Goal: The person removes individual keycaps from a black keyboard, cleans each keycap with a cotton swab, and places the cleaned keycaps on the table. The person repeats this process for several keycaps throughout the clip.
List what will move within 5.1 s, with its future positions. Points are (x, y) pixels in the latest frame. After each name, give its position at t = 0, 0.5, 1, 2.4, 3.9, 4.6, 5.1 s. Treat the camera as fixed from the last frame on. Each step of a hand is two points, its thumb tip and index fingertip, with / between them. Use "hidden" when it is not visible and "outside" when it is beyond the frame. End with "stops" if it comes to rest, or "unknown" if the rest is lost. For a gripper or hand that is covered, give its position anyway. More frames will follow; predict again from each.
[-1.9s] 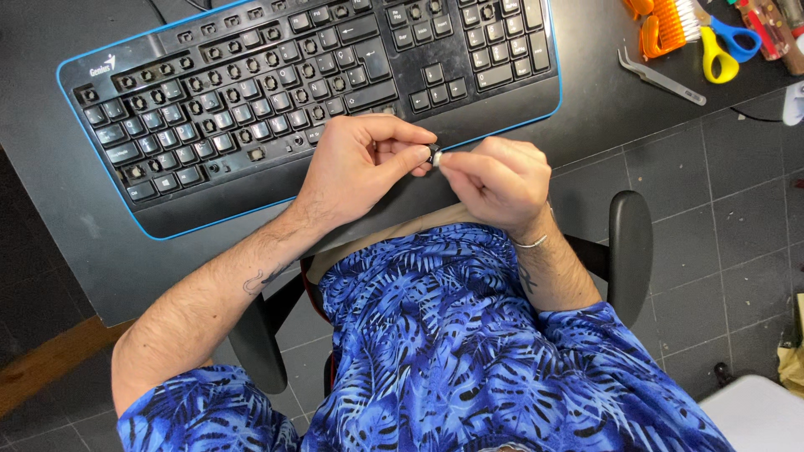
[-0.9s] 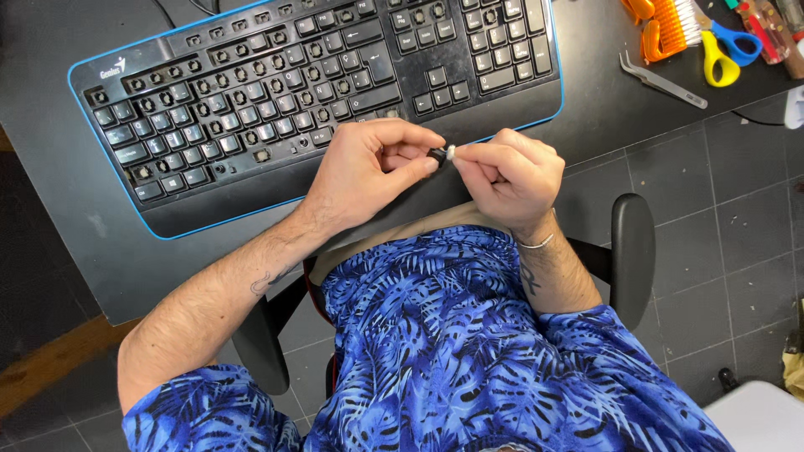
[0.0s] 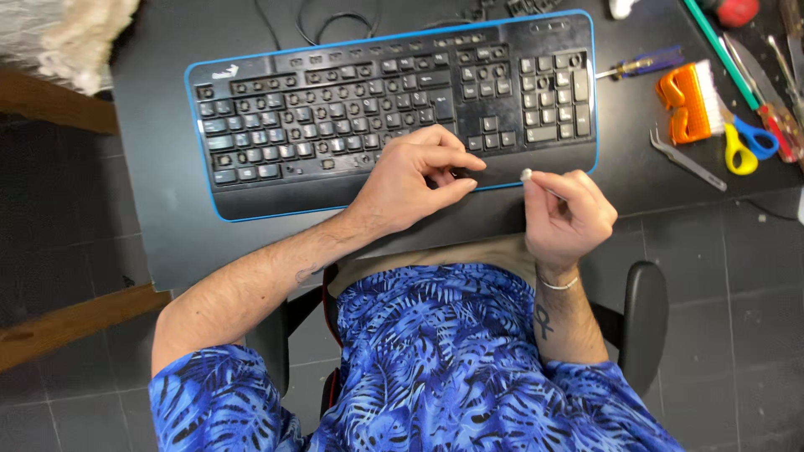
white cotton swab: (528, 176) (530, 176) (523, 175) (516, 171) (519, 176) (513, 176) (502, 173)
black keycap: (461, 173) (370, 126) (369, 123) hidden hidden hidden hidden
left hand: (471, 181)/(482, 161) (373, 136)/(380, 114) (376, 138)/(376, 109) (379, 127)/(380, 115) (418, 205)/(392, 139) (429, 188)/(377, 132) (447, 74)/(428, 45)
right hand: (522, 171)/(531, 175) (528, 170)/(532, 175) (523, 173)/(527, 177) (518, 169)/(521, 173) (522, 171)/(527, 179) (513, 174)/(518, 177) (507, 176)/(506, 176)

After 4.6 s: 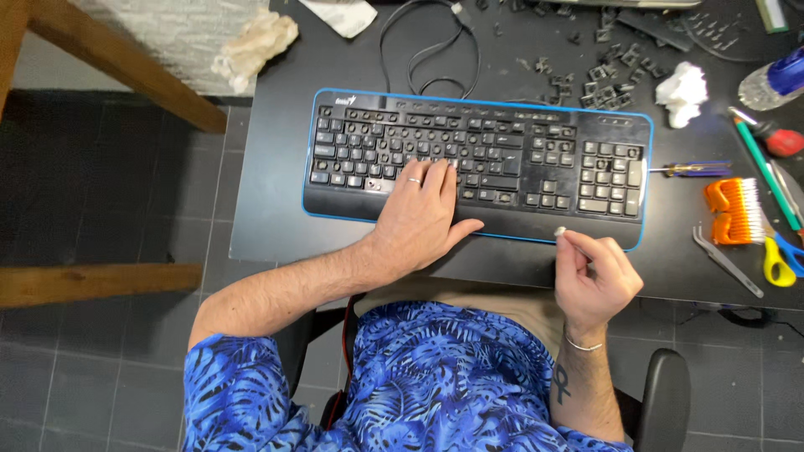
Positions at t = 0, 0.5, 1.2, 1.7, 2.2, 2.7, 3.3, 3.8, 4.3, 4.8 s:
white cotton swab: (560, 232) (551, 226) (549, 224) (551, 225) (552, 228) (557, 232) (540, 235) (535, 235) stops
black keycap: hidden hidden hidden hidden (601, 78) (532, 199) (531, 222) (532, 233) stops
left hand: (484, 224)/(453, 169) (520, 137)/(510, 112) (586, 44)/(593, 40) (585, 42)/(590, 46) (586, 77)/(609, 61) (528, 196)/(539, 188) (526, 224)/(539, 210) (528, 231)/(539, 226) stops
right hand: (561, 231)/(565, 233) (555, 230)/(555, 230) (553, 230)/(553, 229) (555, 231)/(554, 229) (557, 231)/(555, 232) (559, 233)/(558, 234) (548, 233)/(546, 239) (545, 233)/(541, 240) stops

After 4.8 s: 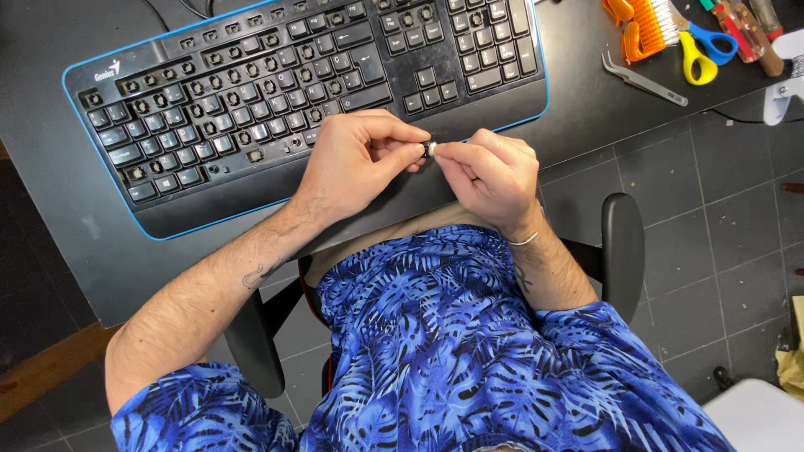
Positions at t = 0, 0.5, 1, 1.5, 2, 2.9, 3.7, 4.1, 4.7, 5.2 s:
left hand: (420, 150)/(430, 137) (419, 151)/(431, 139) (419, 152)/(432, 141) (420, 154)/(431, 141) (414, 152)/(427, 117) (417, 154)/(428, 138) (416, 150)/(423, 133) (424, 156)/(431, 142) (415, 148)/(431, 133) (417, 155)/(424, 137)

